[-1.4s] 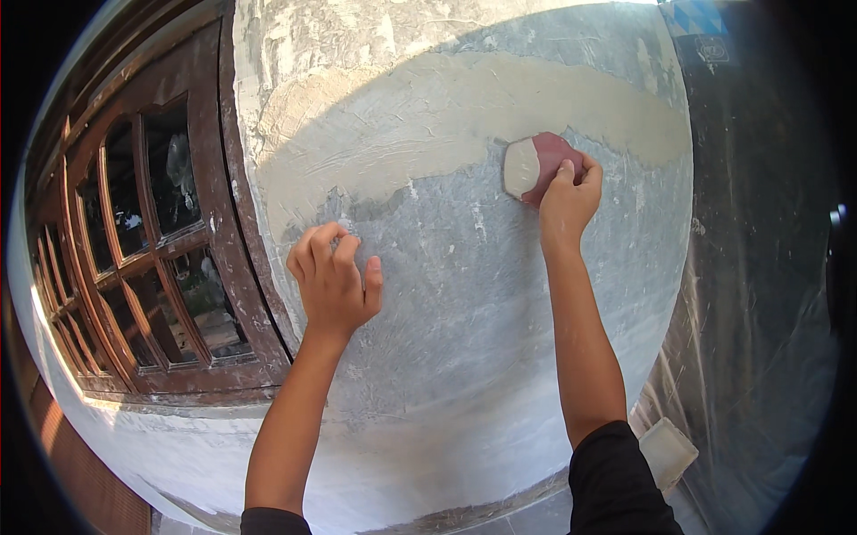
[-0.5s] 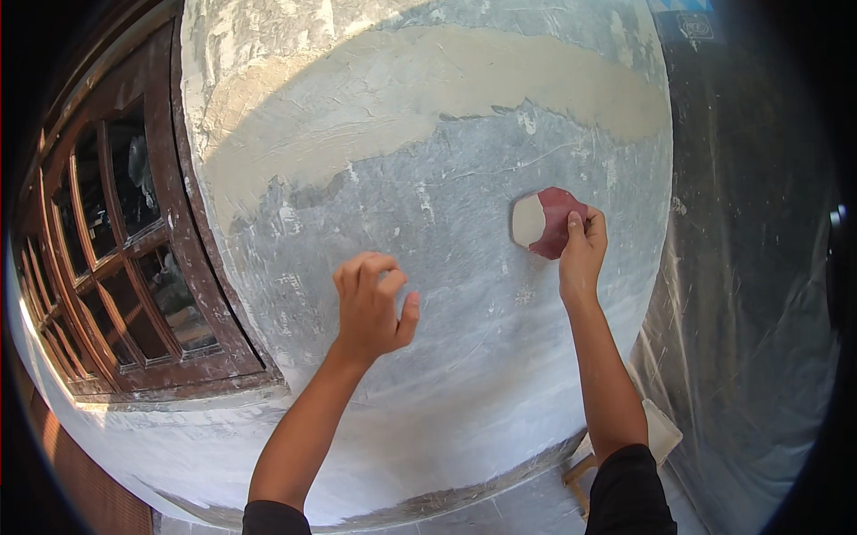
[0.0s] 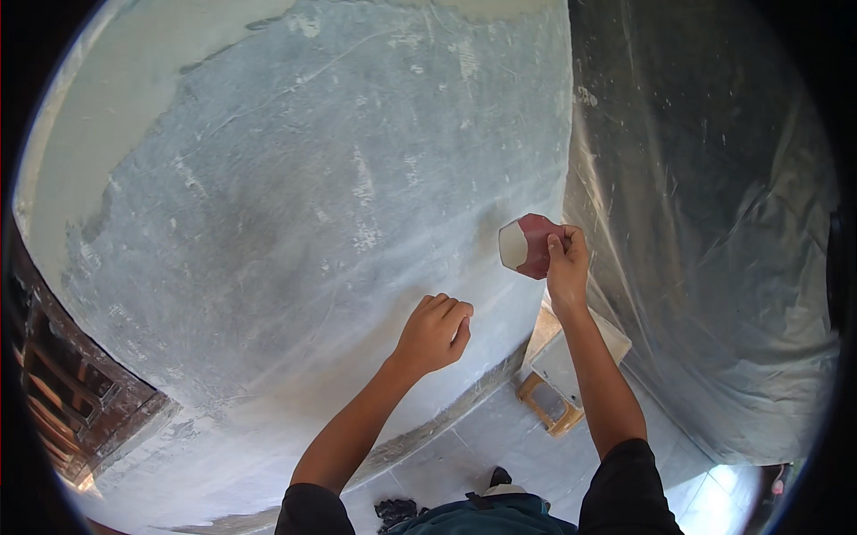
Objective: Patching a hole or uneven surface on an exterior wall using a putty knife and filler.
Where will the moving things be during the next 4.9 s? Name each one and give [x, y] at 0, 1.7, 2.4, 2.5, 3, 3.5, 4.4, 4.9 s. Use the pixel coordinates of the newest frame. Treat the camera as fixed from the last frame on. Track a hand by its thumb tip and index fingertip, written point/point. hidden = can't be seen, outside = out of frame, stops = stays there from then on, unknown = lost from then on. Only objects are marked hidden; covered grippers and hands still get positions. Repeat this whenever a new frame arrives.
red plastic putty scraper: [530, 246] [583, 398] [591, 376] [590, 381] [600, 393] [616, 386] [587, 343] [587, 346]
left hand: [461, 321]/[466, 319] [535, 412]/[536, 399] [543, 412]/[545, 393] [545, 411]/[547, 391] [548, 418]/[555, 393] [547, 412]/[554, 388] [552, 403]/[553, 382] [553, 404]/[554, 385]
right hand: [551, 235]/[549, 232] [592, 398]/[590, 395] [597, 385]/[591, 376] [598, 391]/[591, 384] [607, 407]/[600, 400] [623, 396]/[618, 387] [593, 344]/[589, 338] [593, 346]/[590, 340]

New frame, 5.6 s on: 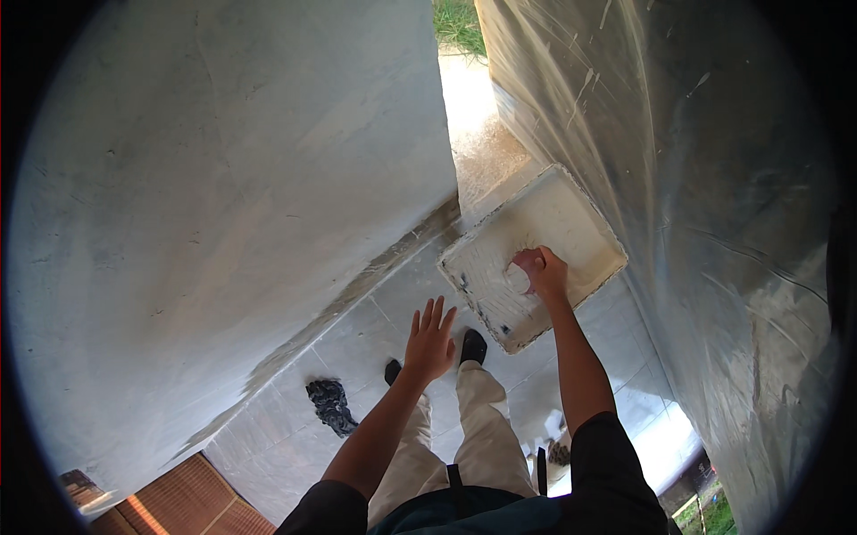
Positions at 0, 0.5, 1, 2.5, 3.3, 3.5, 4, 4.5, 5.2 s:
red plastic putty scraper: [525, 269] [498, 274] [518, 195] hidden hidden hidden hidden hidden hidden
left hand: [451, 341]/[454, 308] [425, 323]/[429, 286] [384, 263]/[395, 218] unknown
right hand: [536, 259]/[533, 254] [512, 263]/[508, 252] [545, 199]/[534, 178] unknown

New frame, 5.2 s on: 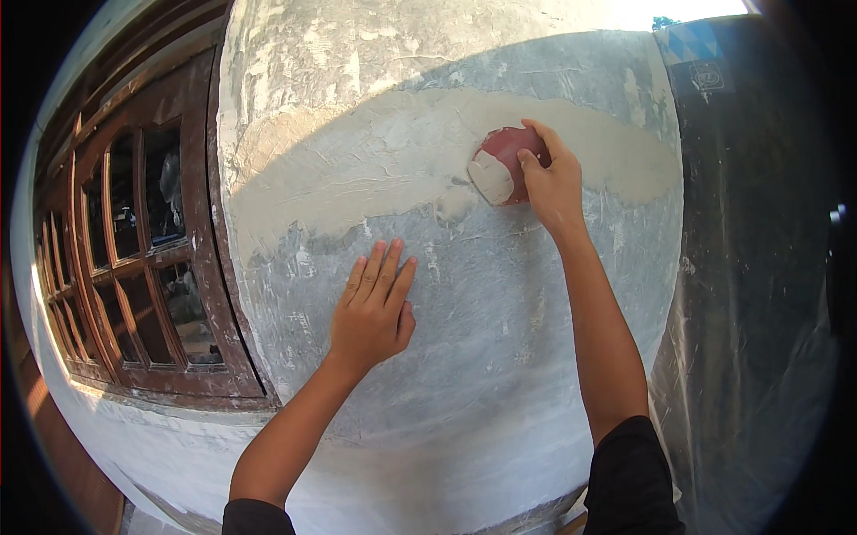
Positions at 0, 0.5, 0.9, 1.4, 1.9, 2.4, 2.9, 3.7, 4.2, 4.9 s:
red plastic putty scraper: [506, 166] [488, 170] [492, 171] [461, 183] [472, 187] [501, 184] [524, 179] [529, 190] [552, 187] [481, 189]
right hand: [519, 154]/[521, 124] [509, 154]/[513, 124] [517, 158]/[525, 134] [490, 168]/[496, 142] [501, 176]/[506, 152] [523, 175]/[529, 154] [536, 172]/[541, 155] [546, 181]/[553, 164] [566, 178]/[573, 164] [517, 175]/[523, 160]

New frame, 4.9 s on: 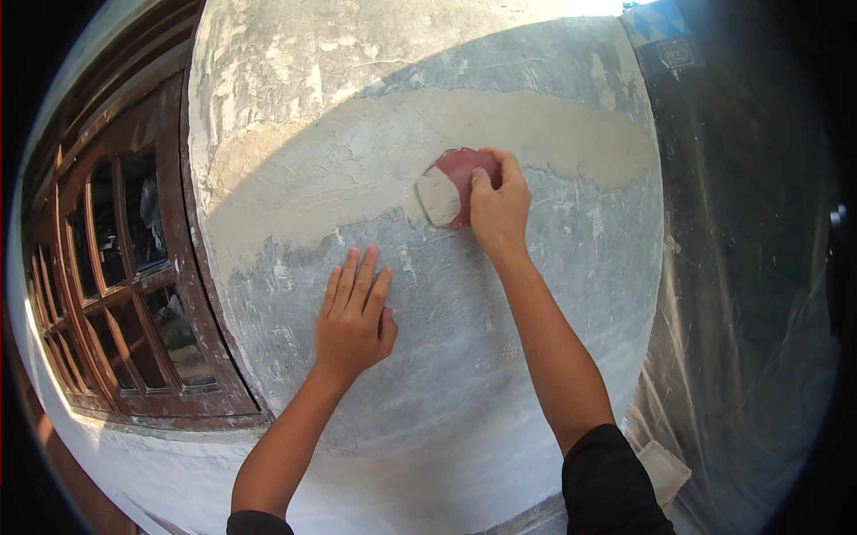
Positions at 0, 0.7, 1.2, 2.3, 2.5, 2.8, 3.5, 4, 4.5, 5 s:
red plastic putty scraper: [454, 187] [510, 179] [520, 176] [441, 182] [517, 177] [471, 175] [507, 177] [470, 180] [499, 177] [524, 177]
right hand: [489, 170]/[494, 154] [526, 166]/[533, 153] [534, 165]/[543, 154] [478, 160]/[483, 146] [534, 163]/[541, 154] [509, 159]/[516, 146] [530, 163]/[535, 153] [507, 165]/[511, 151] [526, 163]/[531, 153] [542, 163]/[547, 157]

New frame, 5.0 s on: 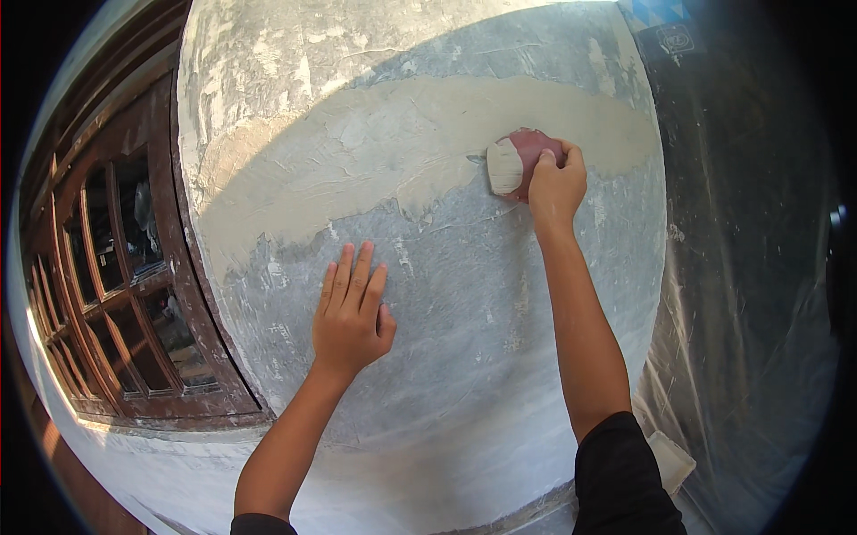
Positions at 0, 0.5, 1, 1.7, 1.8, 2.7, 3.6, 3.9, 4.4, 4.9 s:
red plastic putty scraper: [522, 165] [487, 174] [536, 166] [431, 181] [440, 179] [522, 158] [445, 183] [451, 181] [509, 172] [545, 168]
right hand: [540, 150]/[545, 144] [512, 157]/[516, 146] [551, 152]/[557, 144] [453, 161]/[459, 146] [467, 158]/[475, 143] [541, 143]/[546, 137] [471, 163]/[477, 151] [479, 158]/[485, 148] [531, 158]/[538, 151] [568, 156]/[575, 152]

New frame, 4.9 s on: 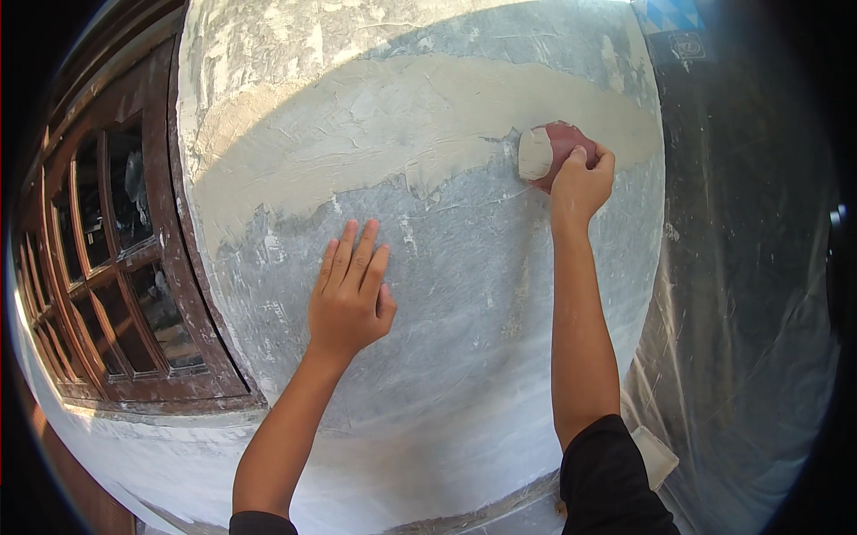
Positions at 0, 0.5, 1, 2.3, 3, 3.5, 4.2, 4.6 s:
red plastic putty scraper: [553, 155] [593, 251] [609, 391] [600, 520] [638, 488] [647, 467] [643, 468] [635, 482]
left hand: [375, 285]/[383, 246] [422, 326]/[436, 294] [542, 443]/[556, 430] [561, 534]/[567, 522] [598, 520]/[600, 506] stops
right hand: [576, 145]/[583, 142] [612, 251]/[616, 247] [624, 389]/[624, 387] [608, 523]/[610, 519] [644, 489]/[644, 486] [650, 468]/[650, 464] [647, 469]/[645, 465] [641, 479]/[641, 474]

